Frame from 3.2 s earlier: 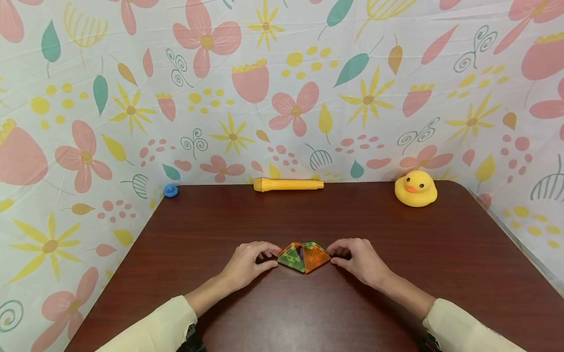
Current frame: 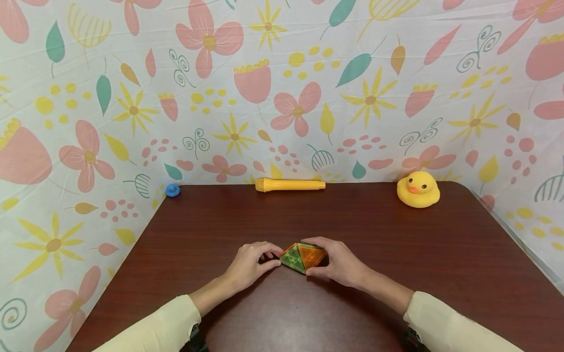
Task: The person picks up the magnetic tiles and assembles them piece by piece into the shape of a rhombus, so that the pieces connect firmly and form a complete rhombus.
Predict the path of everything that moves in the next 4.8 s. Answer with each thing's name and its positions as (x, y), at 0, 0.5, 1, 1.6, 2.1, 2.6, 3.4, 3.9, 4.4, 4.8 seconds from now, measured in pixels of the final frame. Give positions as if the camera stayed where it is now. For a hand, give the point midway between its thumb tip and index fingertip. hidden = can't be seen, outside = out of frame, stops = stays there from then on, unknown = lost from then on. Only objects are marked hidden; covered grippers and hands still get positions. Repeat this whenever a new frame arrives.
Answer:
right hand: (313, 257) (310, 258) (309, 257) (304, 246) (304, 246) (308, 255) stops

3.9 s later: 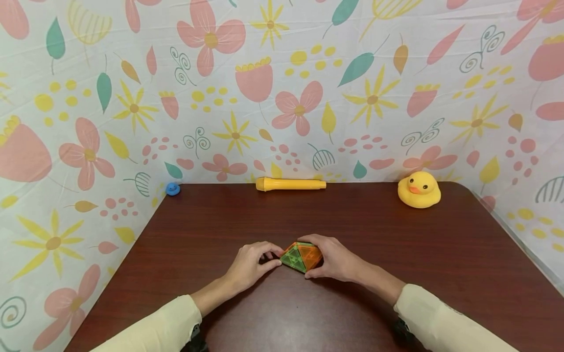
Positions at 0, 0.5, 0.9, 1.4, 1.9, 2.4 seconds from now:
right hand: (309, 258) (310, 258) (310, 256) (318, 252) (329, 248) (330, 248)

